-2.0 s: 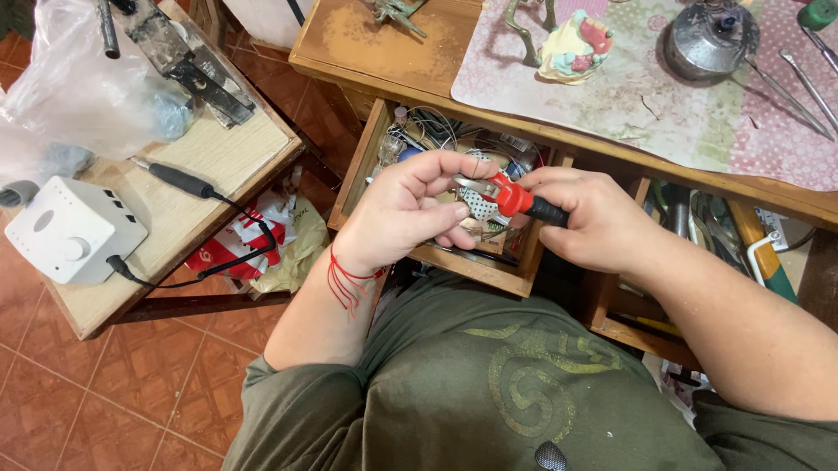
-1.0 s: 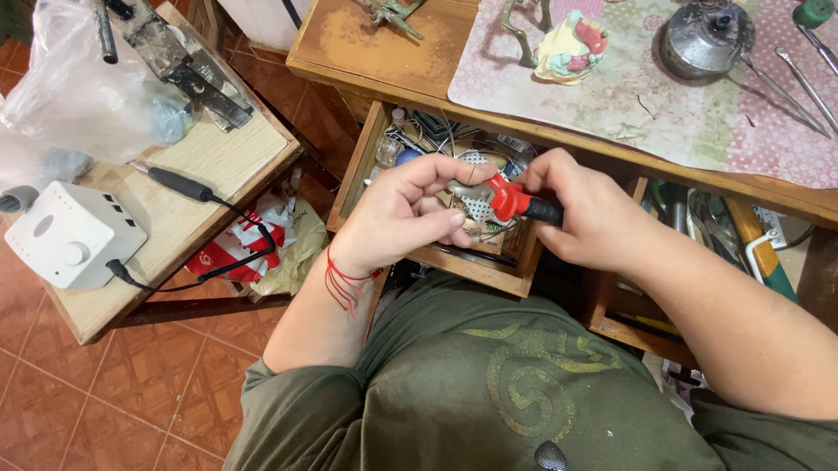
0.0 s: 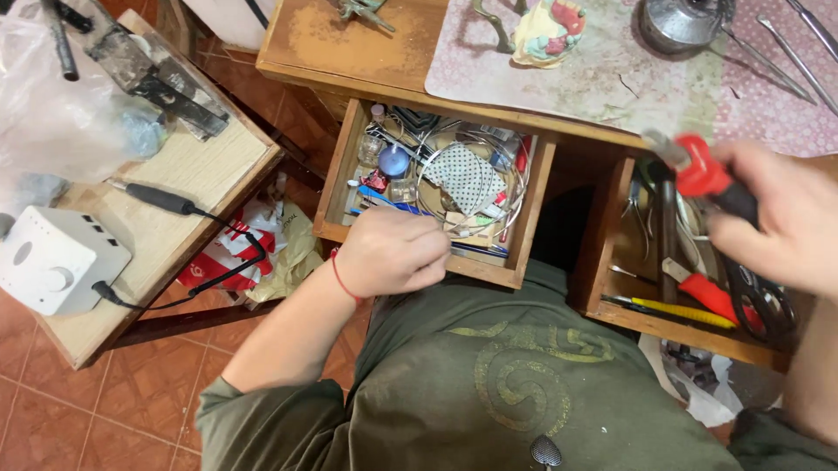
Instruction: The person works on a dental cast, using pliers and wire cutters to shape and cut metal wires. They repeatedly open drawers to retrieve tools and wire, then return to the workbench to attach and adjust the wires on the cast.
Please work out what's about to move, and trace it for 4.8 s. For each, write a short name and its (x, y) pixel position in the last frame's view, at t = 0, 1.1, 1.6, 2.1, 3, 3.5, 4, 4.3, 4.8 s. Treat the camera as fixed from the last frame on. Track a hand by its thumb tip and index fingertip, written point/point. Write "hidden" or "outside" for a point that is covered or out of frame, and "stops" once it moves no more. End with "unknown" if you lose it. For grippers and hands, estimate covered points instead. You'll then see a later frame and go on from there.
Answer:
red-handled wire cutters: (704, 173) (791, 221) hidden hidden hidden hidden hidden hidden hidden
steel pliers: hidden outside outside outside outside (620, 27) (564, 95) (564, 98) (565, 105)
short piece of metal wire: hidden hidden hidden (471, 111) (507, 90) (530, 77) (534, 82) (534, 84) (536, 92)
wooden drawer of small supplies: (436, 190) (432, 176) (445, 132) hidden hidden hidden hidden hidden hidden
wooden drawer of hand tools: (694, 262) (725, 225) (746, 186) stops
left hand: (438, 240)/(423, 257) (386, 264)/(380, 268) (443, 173)/(437, 180) (459, 105)/(462, 121) (510, 21)/(533, 16) (554, 72)/(546, 66) (538, 76)/(528, 71) (545, 76)/(534, 73) (544, 82)/(538, 76)
right hand: (712, 225)/(697, 164) (721, 290)/(836, 216) outside outside (572, 62)/(577, 57) (556, 80)/(563, 72) (553, 129)/(539, 120) (555, 132)/(541, 126) (557, 135)/(536, 142)

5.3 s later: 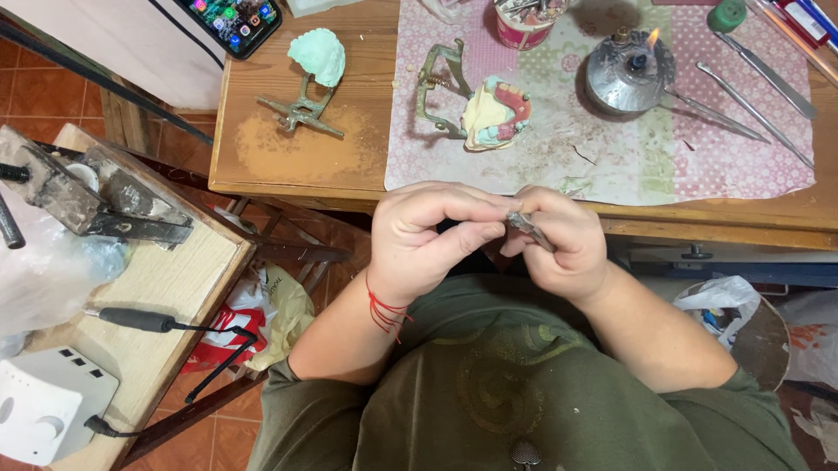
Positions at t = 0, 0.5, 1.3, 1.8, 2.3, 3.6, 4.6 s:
steel pliers: (529, 230) (526, 226) (526, 231) (527, 235) (524, 238) (555, 202) (556, 187)
right hand: (524, 227)/(506, 255) (521, 210)/(512, 229) (519, 213)/(516, 233) (522, 217)/(517, 250) (515, 239)/(499, 261) (512, 234)/(517, 225) (534, 228)/(524, 224)

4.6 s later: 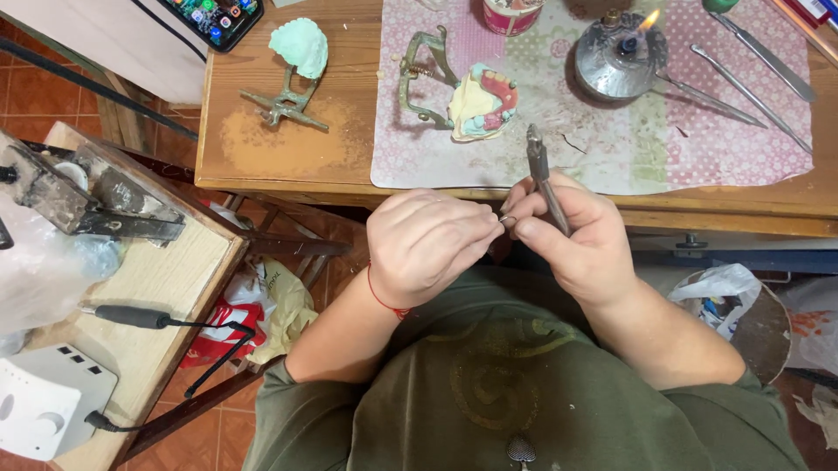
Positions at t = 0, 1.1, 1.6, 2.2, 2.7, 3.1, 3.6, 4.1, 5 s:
steel pliers: (543, 179) (499, 226) (500, 228) (502, 227) (499, 228) (499, 239) (504, 258) (512, 243) (827, 103)
short piece of metal wire: (504, 220) (459, 200) (457, 205) (458, 206) (461, 208) (461, 222) (465, 247) (466, 232) (522, 190)
left hand: (494, 229)/(497, 224) (460, 207)/(452, 213) (449, 211)/(446, 221) (454, 213)/(452, 222) (461, 219)/(462, 203) (461, 231)/(464, 212) (469, 255)/(466, 239) (468, 243)/(469, 234) (515, 197)/(516, 200)
right hand: (521, 222)/(512, 217) (515, 271)/(463, 236) (526, 263)/(477, 245) (530, 253)/(491, 254) (527, 245)/(498, 257) (522, 258)/(497, 276) (522, 275)/(510, 300) (547, 259)/(526, 276) (828, 126)/outside

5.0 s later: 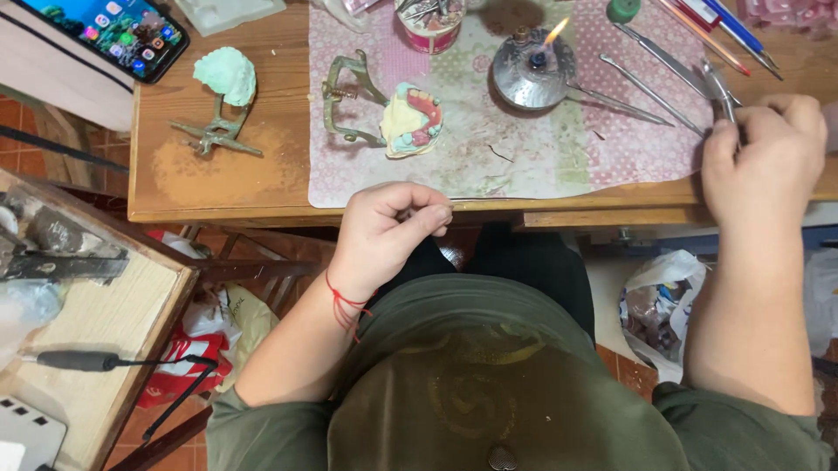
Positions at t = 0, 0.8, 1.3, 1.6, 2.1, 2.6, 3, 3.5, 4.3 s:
short piece of metal wire: (452, 205) (474, 211) (434, 228) (439, 234) (458, 176) (411, 170) (413, 168) (415, 164) (410, 174)
dental cast with pink wax on articulator: (411, 120) (411, 120) (411, 120) (411, 120) (411, 120) (408, 141) stops
left hand: (446, 212)/(448, 215) (467, 224)/(469, 228) (431, 229)/(431, 226) (434, 233)/(433, 231) (414, 171)/(396, 152) (415, 178)/(404, 163) (414, 173)/(408, 163) (403, 165)/(407, 156) (403, 162)/(398, 157)
right hand: (726, 125)/(736, 127) (487, 223)/(485, 215) (429, 230)/(424, 238) (443, 230)/(444, 225) (459, 169)/(463, 171) (423, 161)/(417, 164) (425, 159)/(419, 159) (433, 141)/(416, 124) (418, 169)/(413, 146)

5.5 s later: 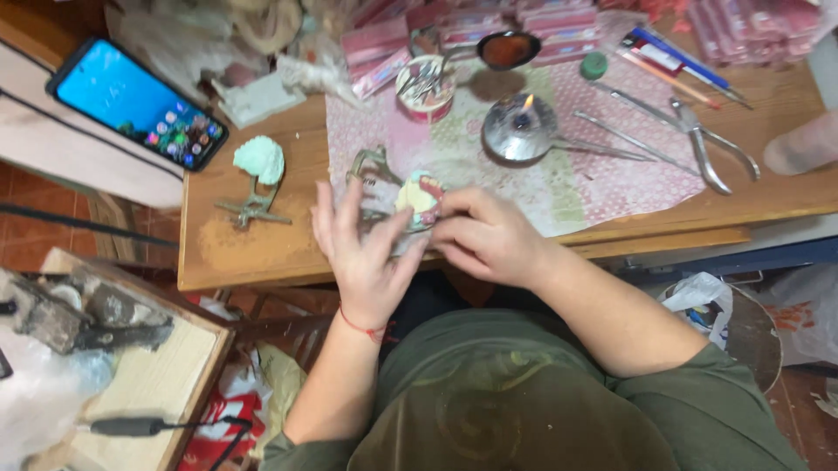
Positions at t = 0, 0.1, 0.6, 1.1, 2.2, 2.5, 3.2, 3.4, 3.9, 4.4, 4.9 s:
steel pliers: (703, 140) (703, 140) (703, 140) (694, 130) (519, 260) (503, 276) (521, 293) stops
short piece of metal wire: (431, 233) (441, 253) (466, 258) (498, 264) (498, 292) (491, 294) (481, 302) stops
left hand: (427, 234)/(413, 215) (443, 254)/(436, 242) (481, 262)/(474, 263) (495, 285)/(490, 277) (491, 297)/(491, 299) (495, 301)/(486, 305) (477, 311)/(478, 312) stops
right hand: (437, 243)/(432, 237) (450, 261)/(445, 256) (608, 194)/(618, 181) (696, 156)/(729, 149) (507, 282)/(507, 280) (498, 286)/(513, 292) (553, 283)/(535, 293) stops

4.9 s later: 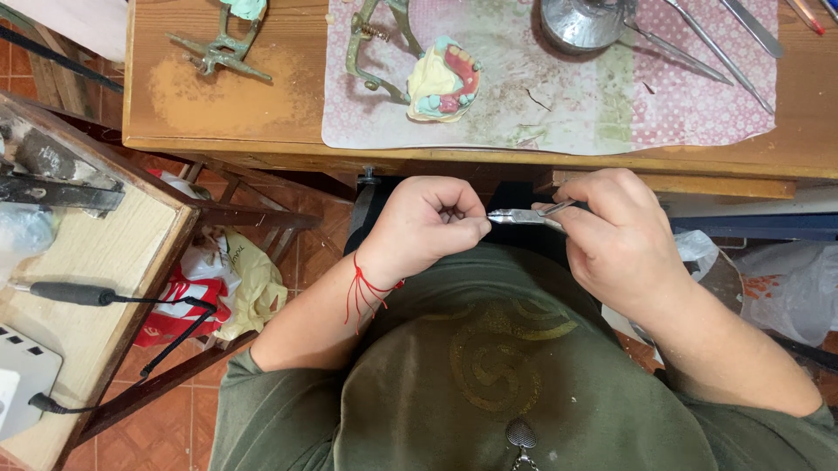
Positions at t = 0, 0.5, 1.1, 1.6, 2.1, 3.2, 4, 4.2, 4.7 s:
steel pliers: (533, 216) (534, 216) (537, 218) (537, 218) (549, 236) (562, 231) outside (790, 23) (806, 14)
short piece of metal wire: (488, 218) (490, 219) (492, 219) (493, 220) (506, 228) (537, 194) (505, 160) (416, 80) outside
metal tweezers: (680, 55) (680, 55) (680, 55) (680, 55) (680, 55) (680, 55) (680, 55) (680, 55) (663, 48)
left hand: (481, 226)/(483, 229) (482, 226)/(484, 230) (484, 226)/(486, 231) (485, 227)/(487, 231) (494, 234)/(496, 242) (520, 204)/(527, 184) (497, 161)/(487, 168) (410, 70)/(406, 73) (404, 7)/(396, 12)
right hand: (573, 208)/(551, 213) (578, 206)/(554, 214) (583, 209)/(559, 217) (582, 211)/(564, 220) (587, 249)/(567, 267) (574, 288)/(575, 293) (810, 52)/(821, 54) (779, 52)/(805, 43) (715, 62)/(688, 70)

